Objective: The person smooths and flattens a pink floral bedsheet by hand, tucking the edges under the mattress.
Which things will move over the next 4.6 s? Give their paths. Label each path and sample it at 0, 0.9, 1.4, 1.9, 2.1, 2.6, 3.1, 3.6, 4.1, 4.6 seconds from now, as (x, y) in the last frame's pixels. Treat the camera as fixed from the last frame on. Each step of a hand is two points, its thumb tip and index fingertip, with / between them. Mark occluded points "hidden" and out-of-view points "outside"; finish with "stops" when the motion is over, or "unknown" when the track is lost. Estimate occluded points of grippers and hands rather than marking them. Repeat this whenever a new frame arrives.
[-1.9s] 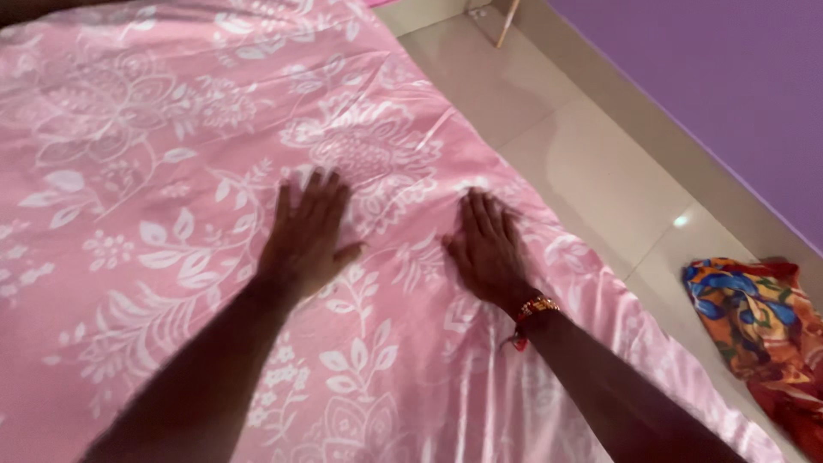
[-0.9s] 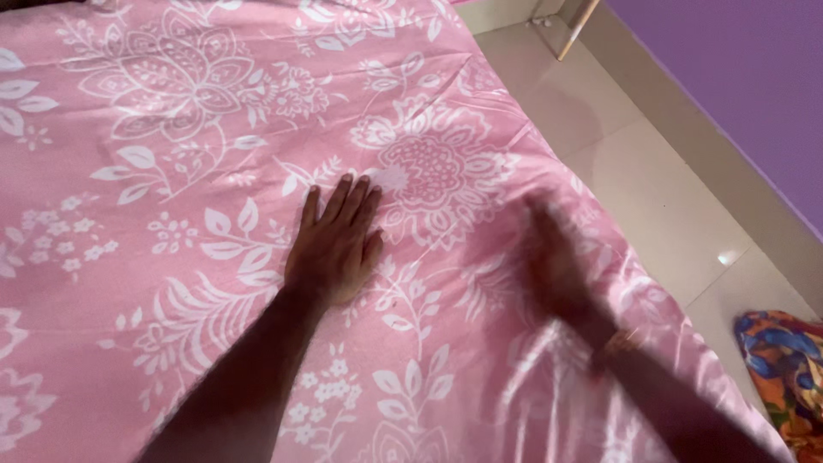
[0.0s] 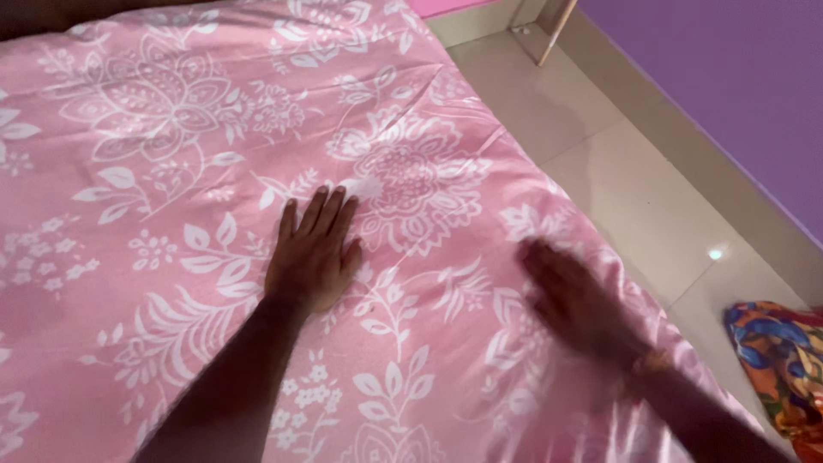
pink floral bedsheet: (373, 244) (362, 199) (437, 264) (455, 243) (446, 242) (420, 208) (361, 175) (344, 167) (400, 150) (414, 179)
left hand: (357, 244)/(349, 199) (466, 251)/(522, 193) (470, 226)/(516, 176) (499, 179)/(512, 145) (472, 155)/(495, 131) (421, 180)/(429, 147) (353, 190)/(343, 145) (351, 175)/(345, 121) (385, 158)/(381, 111) (391, 160)/(387, 110)
right hand: (528, 300)/(523, 253) (541, 253)/(559, 271) (551, 217)/(547, 204) (532, 238)/(534, 200) (555, 213)/(558, 175) (539, 217)/(549, 184) (574, 227)/(597, 235) (481, 208)/(481, 179) (529, 177)/(502, 167) (529, 173)/(517, 153)

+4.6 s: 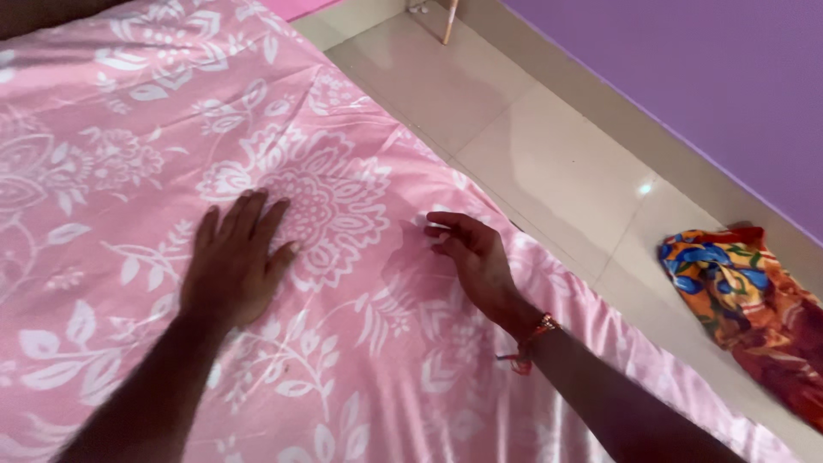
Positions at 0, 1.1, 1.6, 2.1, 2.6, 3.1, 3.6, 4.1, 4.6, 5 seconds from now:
pink floral bedsheet: (321, 264) (233, 270) (166, 264) (22, 299) (7, 311) (8, 307) (81, 231) (162, 255) (233, 222) (290, 196)
left hand: (293, 248)/(281, 197) (199, 241)/(165, 183) (187, 250)/(156, 185) (196, 253)/(166, 188) (196, 261)/(167, 185) (170, 251)/(159, 199) outside outside (70, 243)/(18, 199) (424, 276)/(437, 210)
right hand: (444, 236)/(429, 216) (284, 123)/(336, 92) (309, 101)/(342, 140) (151, 185)/(154, 118) (131, 211)/(166, 150) (151, 219)/(160, 168) (28, 304)/(10, 236) (467, 173)/(494, 157) (535, 196)/(545, 184) (535, 250)/(551, 254)

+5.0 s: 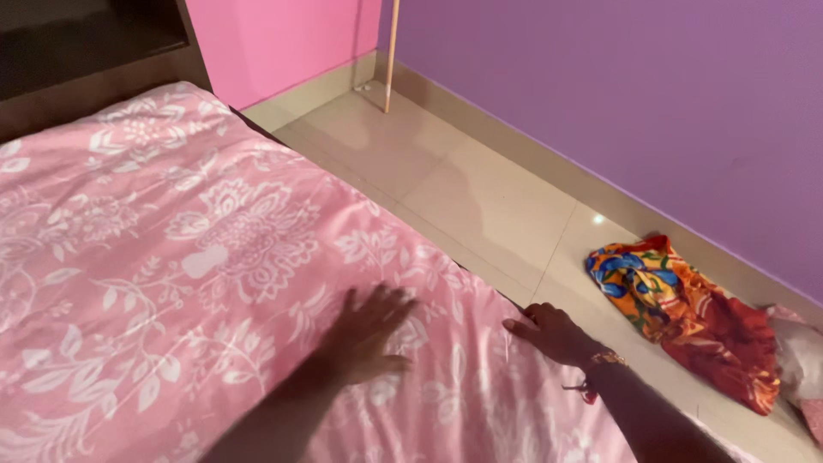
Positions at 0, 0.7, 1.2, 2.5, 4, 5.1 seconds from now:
pink floral bedsheet: (257, 296) (315, 310) (347, 309) (440, 345) (419, 317) (431, 325)
left hand: (401, 364)/(406, 294) (409, 357)/(424, 280) (431, 320)/(442, 293) (409, 325)/(432, 274) (437, 241)/(435, 212) outside
right hand: (507, 319)/(524, 319) (522, 314)/(534, 311) (537, 311)/(541, 298) (621, 344)/(614, 318) (523, 284)/(521, 293) (525, 316)/(524, 282)

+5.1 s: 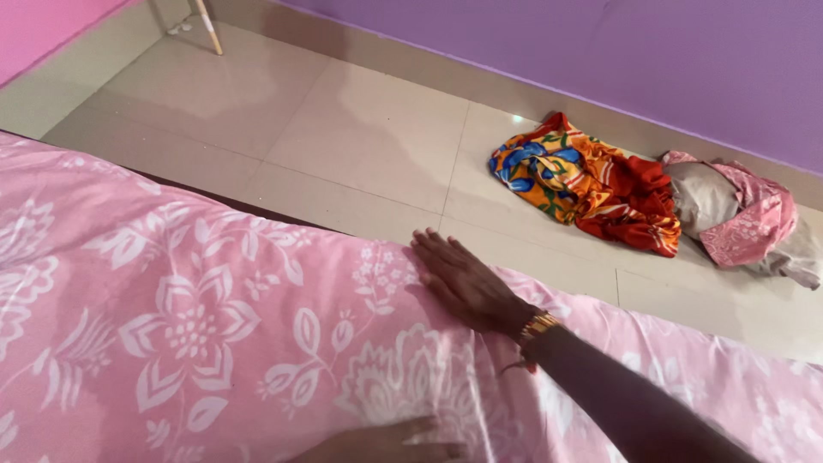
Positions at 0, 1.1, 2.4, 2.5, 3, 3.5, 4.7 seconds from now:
pink floral bedsheet: (321, 341) (363, 375) (278, 341) (293, 339) (369, 340) (439, 367) (494, 376)
left hand: outside (386, 367)/(424, 331) (325, 395)/(375, 341) (311, 297)/(336, 245) (434, 435)/(479, 390) (429, 345)/(469, 313) (467, 265)/(496, 238)
right hand: (425, 284)/(415, 242) (385, 431)/(341, 404) (398, 315)/(370, 283) (399, 385)/(367, 353) (492, 347)/(470, 305) (526, 313)/(509, 271) (436, 462)/(406, 411)

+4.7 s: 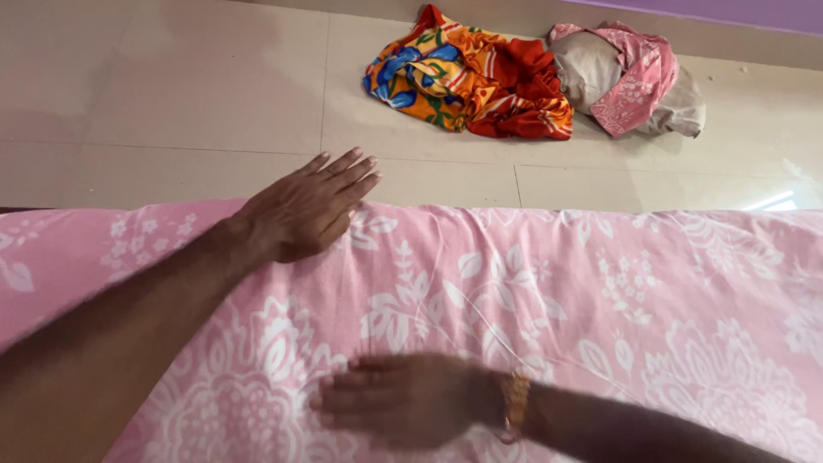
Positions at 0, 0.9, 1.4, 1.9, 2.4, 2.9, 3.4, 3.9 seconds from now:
pink floral bedsheet: (411, 328) (424, 332) (426, 326) (397, 320) (367, 334) (379, 343) (347, 335) (321, 343)
left hand: (355, 218)/(379, 176) (397, 322)/(433, 271) (359, 244)/(379, 193) (325, 308)/(360, 277) (348, 427)/(395, 364) (374, 376)/(390, 298) (269, 282)/(300, 215) (255, 406)/(291, 335)
right hand: (373, 435)/(326, 399) (403, 286)/(385, 246) (379, 413)/(342, 394) (375, 386)/(340, 365) (378, 263)/(348, 221) (297, 326)/(256, 291) outside (294, 289)/(253, 248)

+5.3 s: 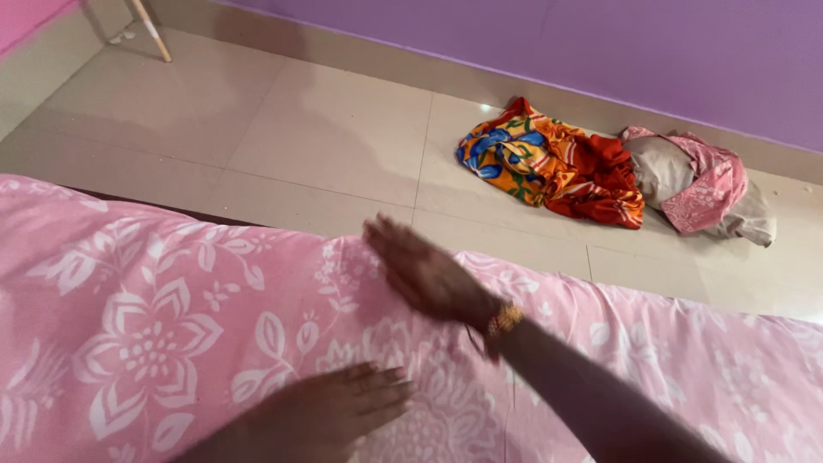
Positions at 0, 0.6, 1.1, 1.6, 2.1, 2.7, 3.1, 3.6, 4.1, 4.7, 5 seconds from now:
pink floral bedsheet: (360, 341) (388, 348) (423, 365) (434, 350) (376, 359) (384, 349) (409, 351) (390, 349) (360, 348) (333, 331) (327, 318)
left hand: (360, 433)/(408, 400) (373, 401)/(419, 366) (398, 317)/(427, 276) (376, 310)/(417, 277) (403, 287)/(386, 236) (408, 253)/(383, 241) (420, 253)/(383, 254) (354, 258)/(329, 235) (336, 248)/(315, 238) (237, 228)/(225, 211) (220, 220)/(195, 211)
right hand: (390, 272)/(370, 232) (405, 289)/(386, 252) (417, 330)/(400, 321) (421, 428)/(393, 386) (509, 277)/(521, 278) (472, 282)/(473, 271) (456, 255)/(478, 275) (421, 269)/(436, 252) (427, 262)/(440, 255) (376, 282)/(392, 242) (376, 275)/(390, 239)

